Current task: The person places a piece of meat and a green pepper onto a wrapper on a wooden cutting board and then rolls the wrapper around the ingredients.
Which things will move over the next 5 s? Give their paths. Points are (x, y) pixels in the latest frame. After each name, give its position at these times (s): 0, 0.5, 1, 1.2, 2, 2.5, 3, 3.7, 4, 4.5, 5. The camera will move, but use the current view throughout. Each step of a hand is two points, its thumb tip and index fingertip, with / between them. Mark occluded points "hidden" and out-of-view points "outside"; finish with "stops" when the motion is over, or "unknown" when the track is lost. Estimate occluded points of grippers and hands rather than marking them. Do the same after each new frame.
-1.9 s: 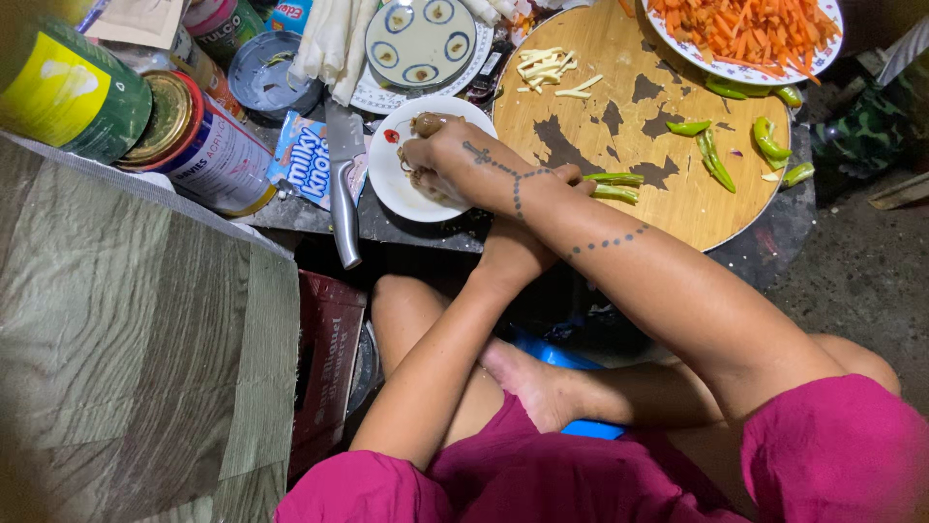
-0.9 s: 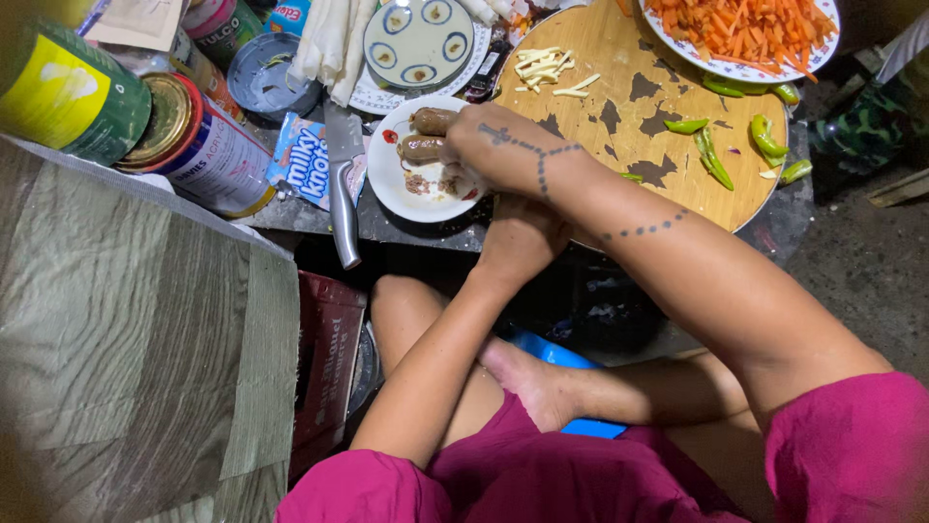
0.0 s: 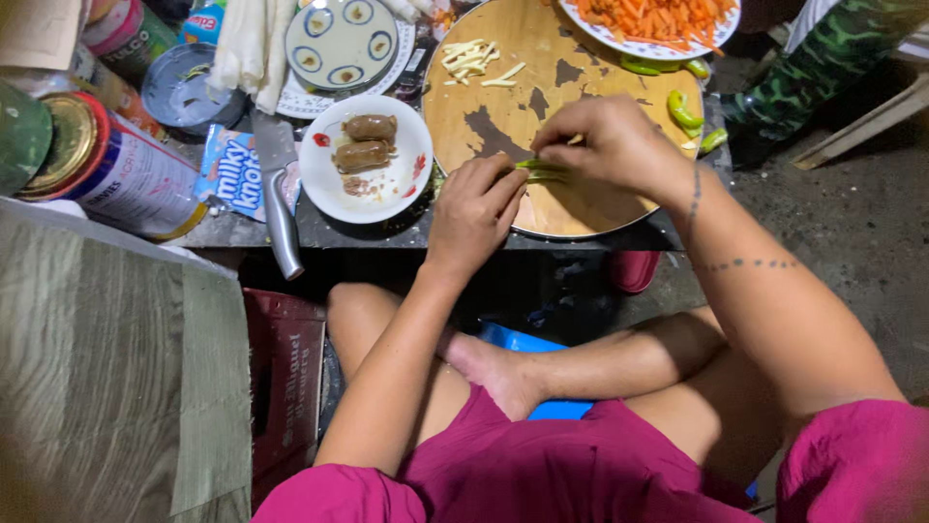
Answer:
pale cheese strip: (498, 83) (498, 83) (498, 83) (498, 83) (498, 83) (498, 83) (506, 92) (534, 113) (531, 174) (546, 172) (543, 169)
pale cheese strip: (512, 71) (512, 71) (512, 71) (512, 71) (512, 71) (512, 71) (512, 71) (512, 71) (512, 71) (521, 82) (529, 92)
right hand: (544, 160)/(539, 146) (540, 175)/(536, 162) (561, 179)/(555, 166) (569, 175)/(560, 162) (563, 199)/(560, 151) (561, 191)/(563, 167) (523, 91)/(526, 78) (542, 119)/(552, 109) (540, 177)/(546, 165) (525, 88)/(512, 74) (552, 97)/(546, 75)

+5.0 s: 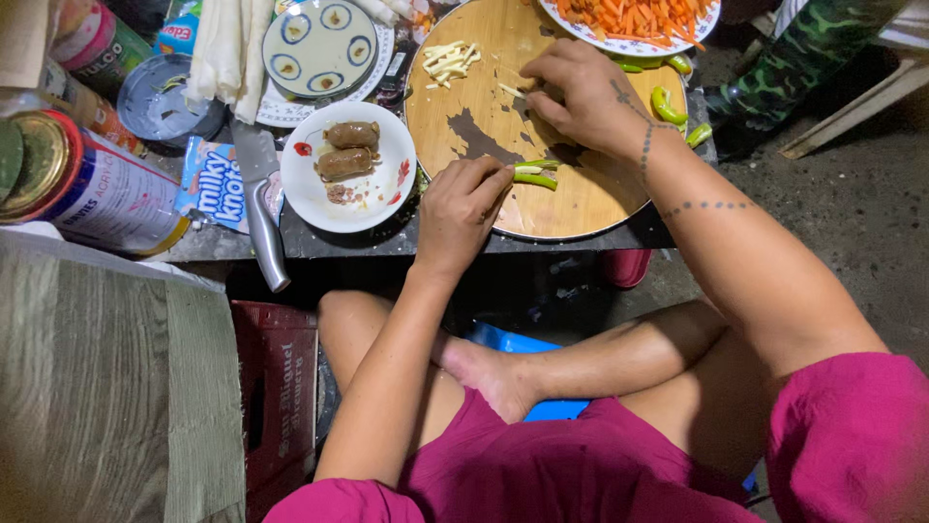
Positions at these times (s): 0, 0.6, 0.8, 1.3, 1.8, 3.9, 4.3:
slit green pepper: (534, 174) (535, 175) (528, 175) (524, 176) (524, 179) (630, 95) (565, 125)
pale cheese strip: (512, 92) (537, 129) (531, 171) hidden hidden hidden hidden
right hand: (535, 96)/(528, 73) (550, 128)/(544, 115) (545, 178)/(545, 164) (543, 189)/(539, 168) (536, 194)/(528, 166) (642, 105)/(651, 85) (584, 135)/(586, 113)

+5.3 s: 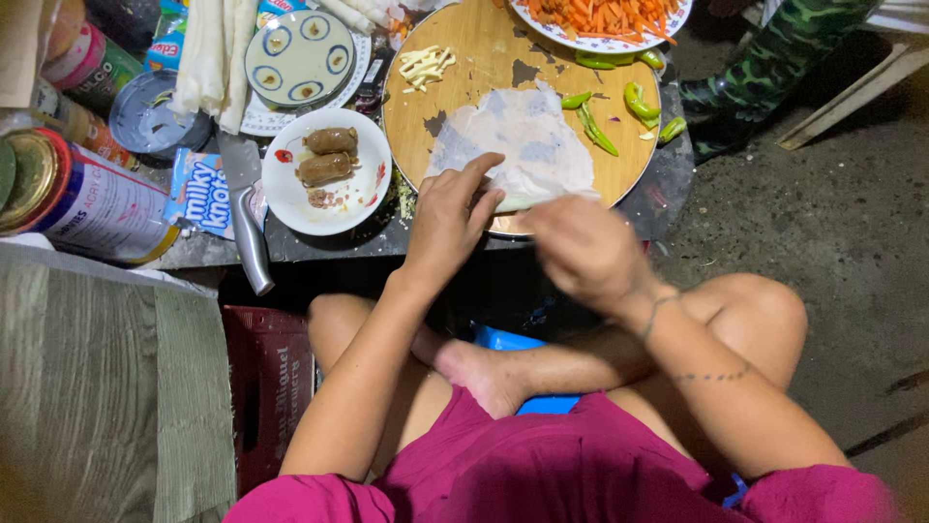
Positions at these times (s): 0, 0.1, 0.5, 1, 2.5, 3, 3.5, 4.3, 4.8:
thin white spring roll wrapper: (512, 153) (515, 153) (519, 143) (511, 142) (506, 153) (491, 150) (453, 171) (497, 154) (487, 156)
left hand: (499, 196)/(497, 160) (500, 193)/(497, 149) (506, 212)/(510, 186) (501, 208)/(487, 196) (493, 227)/(497, 184) (519, 231)/(495, 176) (507, 219)/(494, 183) (499, 205)/(480, 161) (493, 202)/(469, 158)
right hand: (550, 232)/(530, 208) (532, 250)/(509, 218) (524, 224)/(521, 193) (530, 212)/(517, 185) (523, 215)/(514, 187) (526, 228)/(509, 175) (366, 82)/(331, 72) (530, 114)/(481, 102) (498, 155)/(471, 132)

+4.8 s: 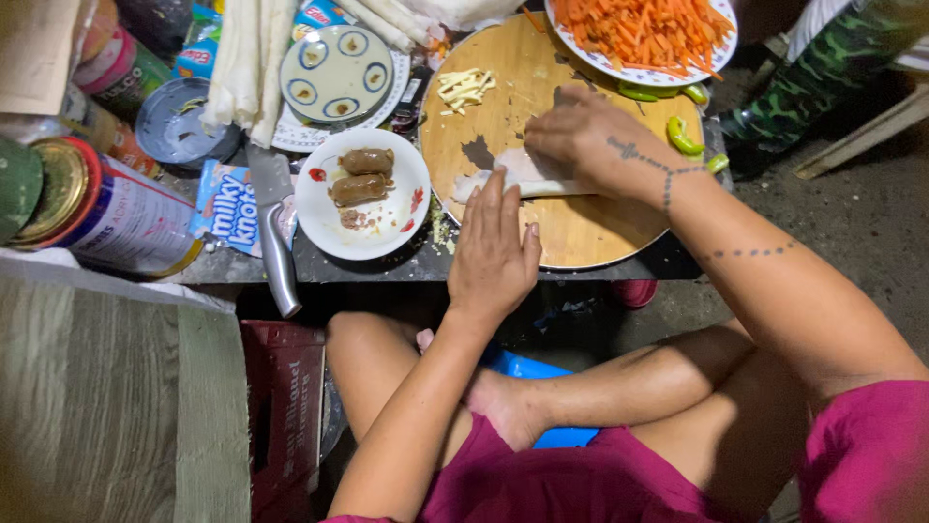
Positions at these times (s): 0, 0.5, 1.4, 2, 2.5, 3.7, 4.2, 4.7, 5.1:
thin white spring roll wrapper: (528, 176) (502, 172) (517, 170) (540, 159) hidden (546, 89) outside outside outside
left hand: (533, 222)/(511, 177) (537, 229)/(515, 198) (535, 224)/(515, 175) (525, 181)/(511, 139) (524, 137)/(502, 93) (501, 55)/(504, 61) outside outside (583, 111)/(594, 92)
right hand: (538, 175)/(512, 150) (413, 85)/(350, 61) (564, 172)/(518, 124) (551, 203)/(540, 151) (538, 170)/(532, 123) (603, 178)/(566, 181) (626, 182)/(613, 149) (612, 173)/(598, 152) (629, 157)/(624, 145)

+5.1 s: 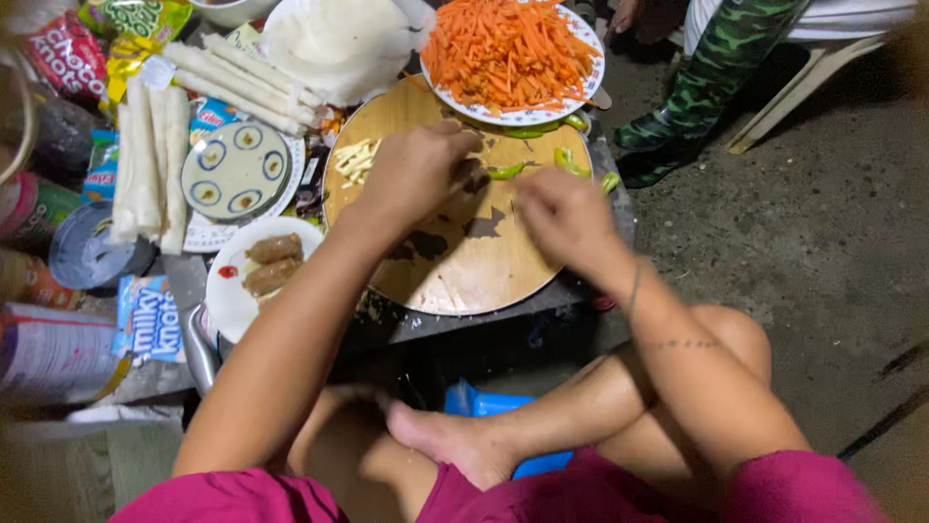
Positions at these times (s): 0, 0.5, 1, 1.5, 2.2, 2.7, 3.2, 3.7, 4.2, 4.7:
slit green pepper: (530, 131) (530, 131) (530, 131) (530, 131) (476, 191) (431, 251) (422, 241) (427, 249) stops
left hand: (467, 167)/(473, 146) (468, 227)/(467, 221) (479, 132)/(458, 124) (460, 128)/(437, 125) (433, 175)/(414, 167) (417, 263)/(412, 238) (420, 255)/(410, 248) (424, 275)/(416, 252) stops
right hand: (520, 200)/(515, 189) (548, 155)/(555, 139) (574, 141)/(577, 135) (561, 149)/(561, 141) (557, 158)/(556, 149) (461, 238)/(454, 223) (447, 267)/(454, 249) (455, 211)/(454, 200) (388, 157)/(380, 145) (356, 162)/(350, 150)

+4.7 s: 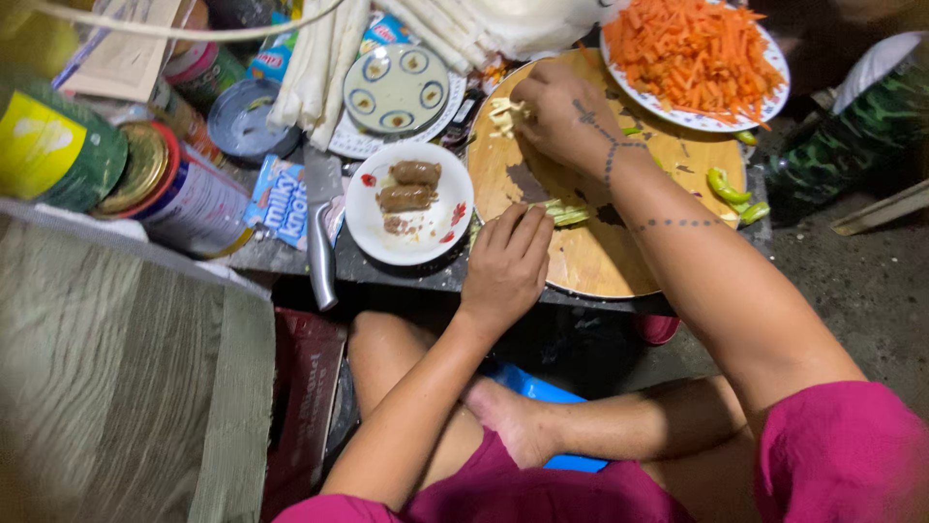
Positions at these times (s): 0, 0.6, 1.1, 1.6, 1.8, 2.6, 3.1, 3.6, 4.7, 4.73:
small chunk of brown meat: (395, 224) (468, 195) (537, 168) (545, 202) (541, 204) hidden hidden hidden hidden hidden
right hand: (517, 117)/(518, 104) (399, 239)/(399, 235) (531, 179)/(532, 162) (557, 212)/(550, 198) (552, 213)/(551, 200) (574, 218)/(571, 206) (582, 185)/(574, 174) (573, 215)/(572, 201) (588, 213)/(570, 190) (588, 213)/(572, 195)

